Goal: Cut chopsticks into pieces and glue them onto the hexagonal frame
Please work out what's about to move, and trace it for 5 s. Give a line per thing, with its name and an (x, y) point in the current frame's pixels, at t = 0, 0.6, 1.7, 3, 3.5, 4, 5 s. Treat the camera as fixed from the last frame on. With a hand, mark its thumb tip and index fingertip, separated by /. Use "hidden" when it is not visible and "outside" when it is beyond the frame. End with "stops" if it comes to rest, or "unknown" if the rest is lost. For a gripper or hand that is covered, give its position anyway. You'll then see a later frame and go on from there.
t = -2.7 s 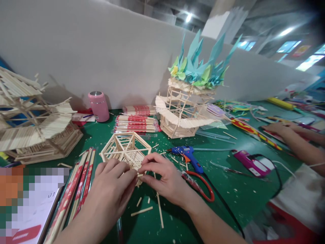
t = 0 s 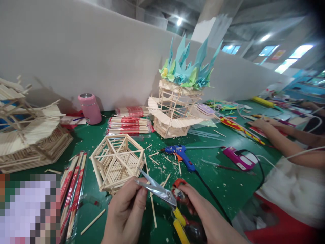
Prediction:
scissors with red and yellow handles: (177, 207) (177, 206) (182, 208) (184, 216) (182, 217) (183, 215) (185, 210)
short wooden chopstick piece: (139, 182) (139, 182) (147, 188) (153, 199) (152, 198) (152, 197) (154, 191)
left hand: (143, 189)/(153, 186) (145, 190)/(155, 190) (146, 190)/(154, 192) (154, 201)/(168, 211) (153, 198)/(167, 207) (150, 199)/(166, 210) (151, 192)/(160, 198)
right hand: (176, 231)/(169, 189) (178, 235)/(169, 186) (183, 229)/(174, 193) (185, 239)/(177, 201) (181, 242)/(172, 200) unknown

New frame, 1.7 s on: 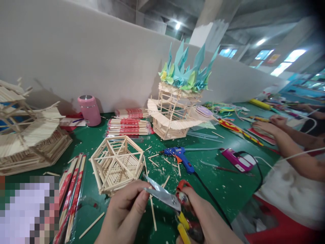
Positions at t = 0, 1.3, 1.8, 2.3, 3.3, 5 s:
scissors with red and yellow handles: (181, 210) (184, 217) (182, 219) (182, 217) (184, 212) (176, 183)
short wooden chopstick piece: (147, 190) (153, 201) (152, 200) (152, 199) (153, 192) (113, 209)
left hand: (146, 192)/(154, 194) (154, 203)/(167, 212) (153, 200)/(167, 209) (150, 201)/(166, 212) (151, 193)/(160, 199) (106, 213)/(117, 211)
right hand: (183, 232)/(173, 195) (185, 241)/(176, 203) outside/(171, 202) unknown

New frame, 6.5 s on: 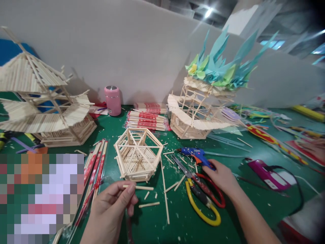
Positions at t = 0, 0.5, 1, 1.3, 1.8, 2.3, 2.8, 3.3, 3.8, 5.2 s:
blue hot glue gun: (196, 155) (214, 161) (178, 171) (172, 173) (169, 171) (170, 172) (172, 171) (175, 172) (180, 172) (195, 177)
short wooden chopstick piece: (138, 188) (144, 193) (141, 193) stops
left hand: (136, 185)/(136, 186) (139, 195)/(143, 193) (136, 195)/(141, 193) (133, 193)/(138, 191) (133, 194)/(139, 192) (133, 194)/(139, 191) (133, 194)/(139, 190) (133, 194)/(138, 191) stops
right hand: (204, 166)/(204, 165) (221, 170)/(214, 176) (179, 186)/(174, 184) (174, 189)/(167, 173) (171, 186)/(166, 177) (172, 187)/(169, 185) (174, 187)/(171, 185) (177, 187)/(173, 178) (182, 187)/(182, 192) (198, 194)/(196, 197)

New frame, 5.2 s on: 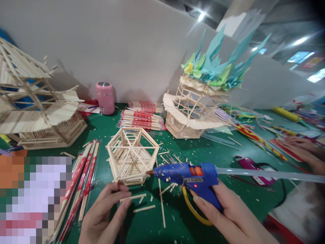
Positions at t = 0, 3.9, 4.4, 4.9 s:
blue hot glue gun: (192, 178) (195, 177) (199, 182) (194, 162)
right hand: (196, 197)/(193, 199) (199, 195)/(193, 191) (199, 200)/(190, 186) unknown

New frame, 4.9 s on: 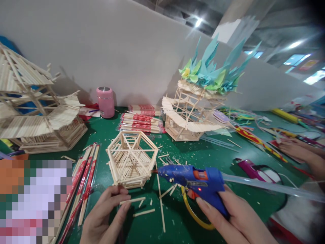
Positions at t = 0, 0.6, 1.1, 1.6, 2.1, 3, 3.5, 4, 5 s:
blue hot glue gun: (192, 165) (189, 152) (187, 157) stops
short wooden chopstick piece: (133, 201) (138, 205) (137, 206) (129, 187) (126, 183) (132, 181) (137, 179) (137, 179) (132, 182)
left hand: (127, 203)/(132, 200) (132, 205)/(135, 210) (136, 207)/(139, 213) (119, 211)/(121, 204) (112, 191)/(114, 176) (117, 187)/(122, 174) (120, 182)/(127, 179) (122, 183)/(129, 179) (121, 185)/(121, 168)

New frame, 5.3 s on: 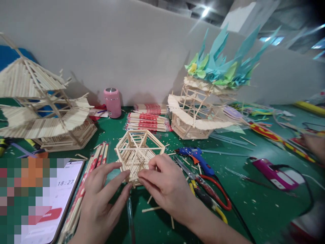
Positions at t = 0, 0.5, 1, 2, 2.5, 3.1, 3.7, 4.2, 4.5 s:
short wooden chopstick piece: (134, 178) (134, 178) (135, 177) (141, 175) (142, 176) (139, 176) (140, 176) (142, 177) (142, 177)
left hand: (125, 181)/(130, 173) (125, 181)/(130, 174) (126, 181)/(130, 174) (124, 181)/(133, 177) (124, 183)/(132, 174) (122, 183)/(126, 173) (124, 180)/(134, 177) (102, 193)/(108, 184) (116, 200)/(119, 212)
right hand: (142, 177)/(139, 178) (143, 175)/(141, 180) (142, 175)/(140, 180) (152, 173)/(149, 176) (162, 176)/(158, 165) (151, 174)/(147, 171) (149, 173)/(148, 178) (185, 166)/(186, 163) (174, 172)/(174, 175)

